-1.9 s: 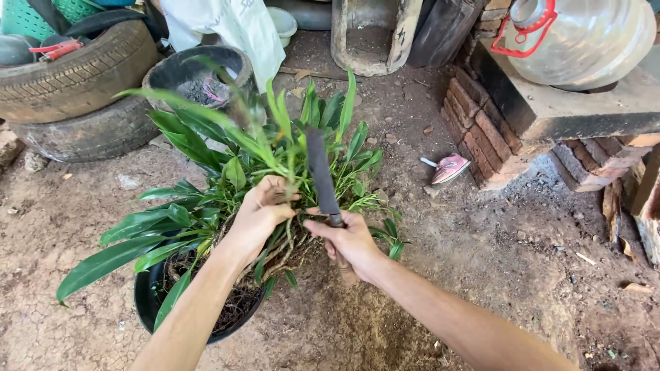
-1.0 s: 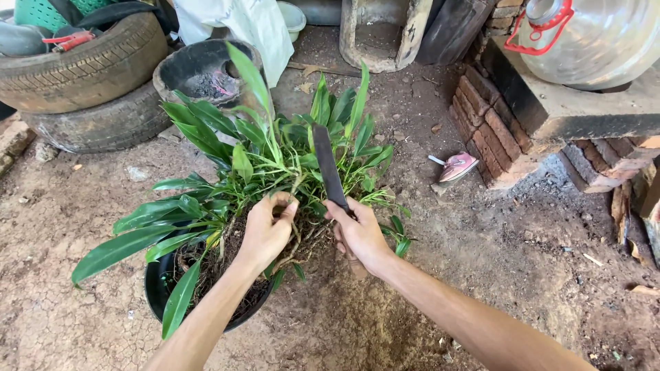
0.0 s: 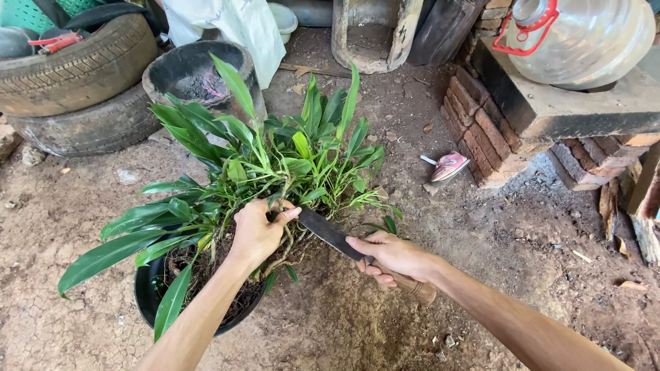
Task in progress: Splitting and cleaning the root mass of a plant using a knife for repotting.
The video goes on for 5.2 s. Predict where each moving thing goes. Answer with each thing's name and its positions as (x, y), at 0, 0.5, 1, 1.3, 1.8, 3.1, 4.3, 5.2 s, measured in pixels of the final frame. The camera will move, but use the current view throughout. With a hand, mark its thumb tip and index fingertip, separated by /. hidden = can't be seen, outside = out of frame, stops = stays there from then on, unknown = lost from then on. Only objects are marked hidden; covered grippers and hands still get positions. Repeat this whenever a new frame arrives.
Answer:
large knife with wooden handle: (358, 250) (359, 239) (347, 244) (349, 248) (349, 263) (336, 240) (341, 230) (336, 255)
leafy plant shoot with stem: (266, 160) (264, 163) (262, 164) (260, 165) (265, 170) (342, 173) (317, 160) (322, 175)
left hand: (297, 213)/(295, 213) (291, 205)/(290, 204) (284, 203)/(283, 203) (286, 220)/(285, 208) (286, 224)/(283, 211) (306, 249)/(298, 208) (294, 216)/(297, 218) (290, 217)/(299, 221)
right hand: (354, 243)/(363, 270) (360, 232)/(368, 262) (344, 250)/(349, 267) (348, 254)/(352, 267) (349, 268)/(349, 272) (314, 223)/(322, 229) (340, 218)/(327, 226) (332, 258)/(330, 265)

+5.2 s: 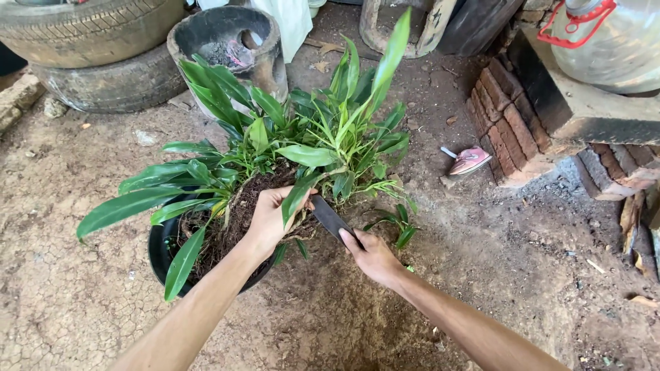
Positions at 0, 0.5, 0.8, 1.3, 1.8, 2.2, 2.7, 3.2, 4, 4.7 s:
large knife with wooden handle: (349, 236) (344, 231) (350, 246) (358, 236) (350, 232) (348, 235) (356, 242) (354, 241) (363, 239) (365, 233)
leafy plant shoot with stem: (345, 153) (342, 157) (358, 178) (387, 222) (374, 212) (375, 213) (375, 219) (376, 216) (382, 213) (381, 208)
left hand: (309, 192)/(317, 197) (304, 196)/(313, 195) (312, 240)/(328, 235) (297, 252)/(307, 247) (294, 246)/(304, 244) (295, 248)/(301, 249) (294, 251)/(298, 250) (295, 251)/(298, 251) (309, 251)/(314, 267) (323, 248)/(323, 242)
right hand: (345, 238)/(342, 246) (340, 232)/(334, 242) (341, 251)/(337, 254) (358, 246)/(348, 231) (350, 240)/(351, 232) (354, 244)/(360, 248) (351, 250)/(359, 258) (351, 250)/(365, 261) (357, 244)/(358, 227) (363, 238)/(381, 245)

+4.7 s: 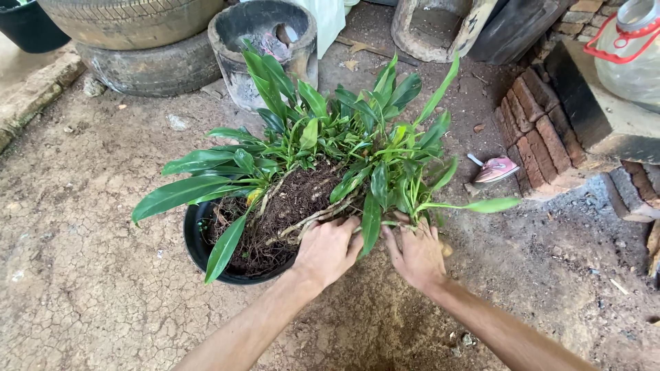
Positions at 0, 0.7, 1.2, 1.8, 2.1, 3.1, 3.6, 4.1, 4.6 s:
large knife with wooden handle: (392, 229) (388, 203) (333, 226) (332, 243) (333, 242) (330, 251) (334, 254) (336, 254) (336, 248)
leafy plant shoot with stem: (415, 204) (378, 181) (274, 141) (255, 156) (260, 138) (263, 153) (265, 148) (264, 148) (270, 144)
left hand: (354, 239)/(353, 233) (335, 205)/(333, 211) (293, 186)/(295, 189) (284, 167)/(298, 177) (294, 174)/(305, 174) (315, 184)/(317, 177) (317, 180)/(313, 164) (316, 176)/(310, 166) (317, 161)/(318, 164)
right hand: (390, 234)/(407, 241) (380, 212)/(385, 200) (329, 214)/(317, 209) (324, 230)/(314, 233) (327, 225)/(314, 224) (327, 227)/(314, 224) (329, 225)/(318, 240) (331, 226)/(321, 238) (331, 218)/(323, 235)

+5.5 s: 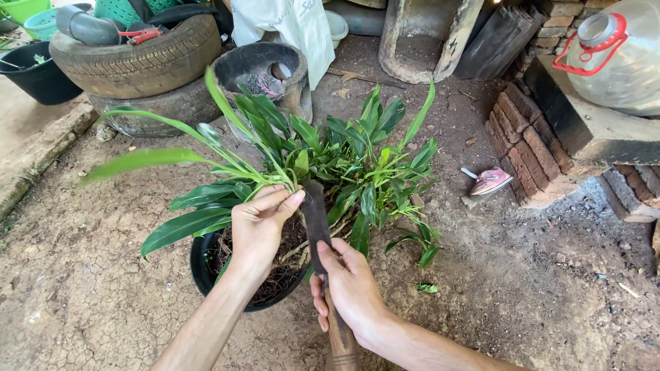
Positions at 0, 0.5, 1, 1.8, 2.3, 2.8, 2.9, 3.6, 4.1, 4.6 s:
large knife with wooden handle: (325, 273) (342, 245) (339, 217) (359, 210) (358, 196) (372, 187) (377, 186) (372, 189) (371, 189) (358, 207)
leafy plant shoot with stem: (258, 173) (251, 191) (279, 176) (275, 183) (297, 185) (302, 176) (303, 177) (294, 178) (294, 178) (277, 183)
left hand: (300, 200)/(301, 190) (270, 190)/(297, 197) (303, 196)/(312, 206) (314, 194)/(317, 181) (335, 212)/(340, 180) (323, 200)/(328, 202) (323, 199)/(329, 196) (313, 198)/(323, 193) (284, 178)/(310, 189) (271, 179)/(302, 174)
right hand: (319, 250)/(308, 256) (330, 224)/(324, 222) (309, 214)/(319, 208) (324, 216)/(332, 197) (320, 204)/(322, 189) (339, 181)/(335, 181) (342, 182)/(347, 177) (341, 185)/(346, 193) (337, 192)/(339, 192) (333, 208)/(327, 195)

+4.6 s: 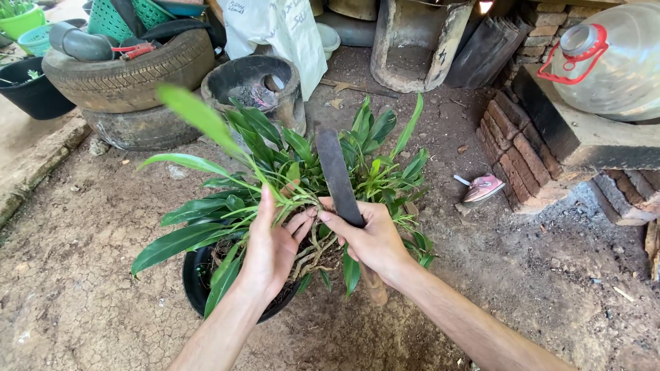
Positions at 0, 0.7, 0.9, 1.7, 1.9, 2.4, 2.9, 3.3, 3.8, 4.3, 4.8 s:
large knife with wooden handle: (351, 216) (352, 226) (359, 214) (343, 223) (340, 227) (342, 226) (341, 228) (340, 230) (340, 223) (338, 224) (374, 191)
leafy plant shoot with stem: (270, 194) (265, 193) (266, 190) (266, 183) (266, 181) (261, 185) (264, 181) (266, 184) (267, 183) (261, 180) (265, 175)
left hand: (264, 190)/(296, 185) (297, 202)/(289, 188) (307, 204)/(299, 190) (306, 213)/(298, 201) (305, 209)/(294, 195) (292, 200)/(290, 179) (305, 215)/(298, 182) (305, 219)/(301, 191) (304, 215)/(299, 189) (300, 210)/(295, 190) (305, 211)/(301, 177)
right hand: (326, 218)/(320, 205) (354, 223)/(334, 208) (363, 218)/(342, 196) (354, 226)/(321, 202) (351, 231)/(318, 207) (355, 233)/(319, 208) (351, 236)/(318, 209) (348, 239)/(318, 210) (348, 232)/(321, 203) (333, 231)/(312, 209) (383, 191)/(354, 173)

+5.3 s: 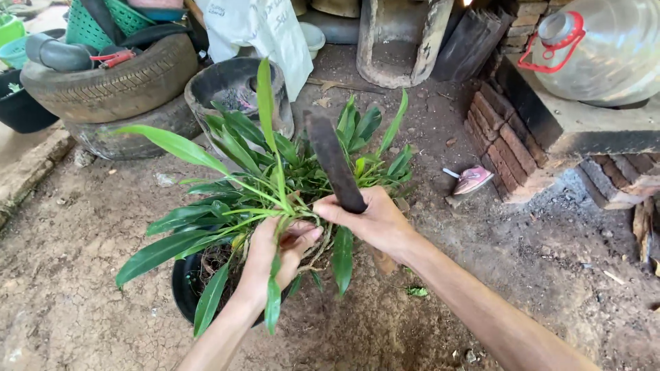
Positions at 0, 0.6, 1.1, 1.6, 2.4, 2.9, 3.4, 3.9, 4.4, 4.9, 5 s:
large knife with wooden handle: (351, 199) (432, 196) (459, 263) (395, 231) (346, 267) (327, 275) (317, 277) (326, 268) (358, 279) (347, 285) (342, 292)
leafy plant shoot with stem: (280, 204) (393, 180) (434, 236) (433, 267) stops
left hand: (291, 214)/(301, 209) (390, 245)/(389, 192) (366, 227)/(372, 209) (281, 221)/(285, 219) (286, 281)/(290, 271) (284, 294)/(285, 283) (280, 289)/(282, 280) (284, 288)/(279, 278) (302, 287)/(311, 269) (299, 262)/(301, 254) (302, 262)/(304, 256)
right hand: (324, 214)/(325, 218) (397, 210)/(397, 206) (435, 253)/(441, 266) (372, 230)/(376, 240) (321, 271)/(325, 270) (312, 284)/(314, 270) (305, 286)/(306, 277) (310, 287)/(313, 281) (354, 263)/(347, 290) (348, 293)/(346, 289) (345, 295)/(341, 290)

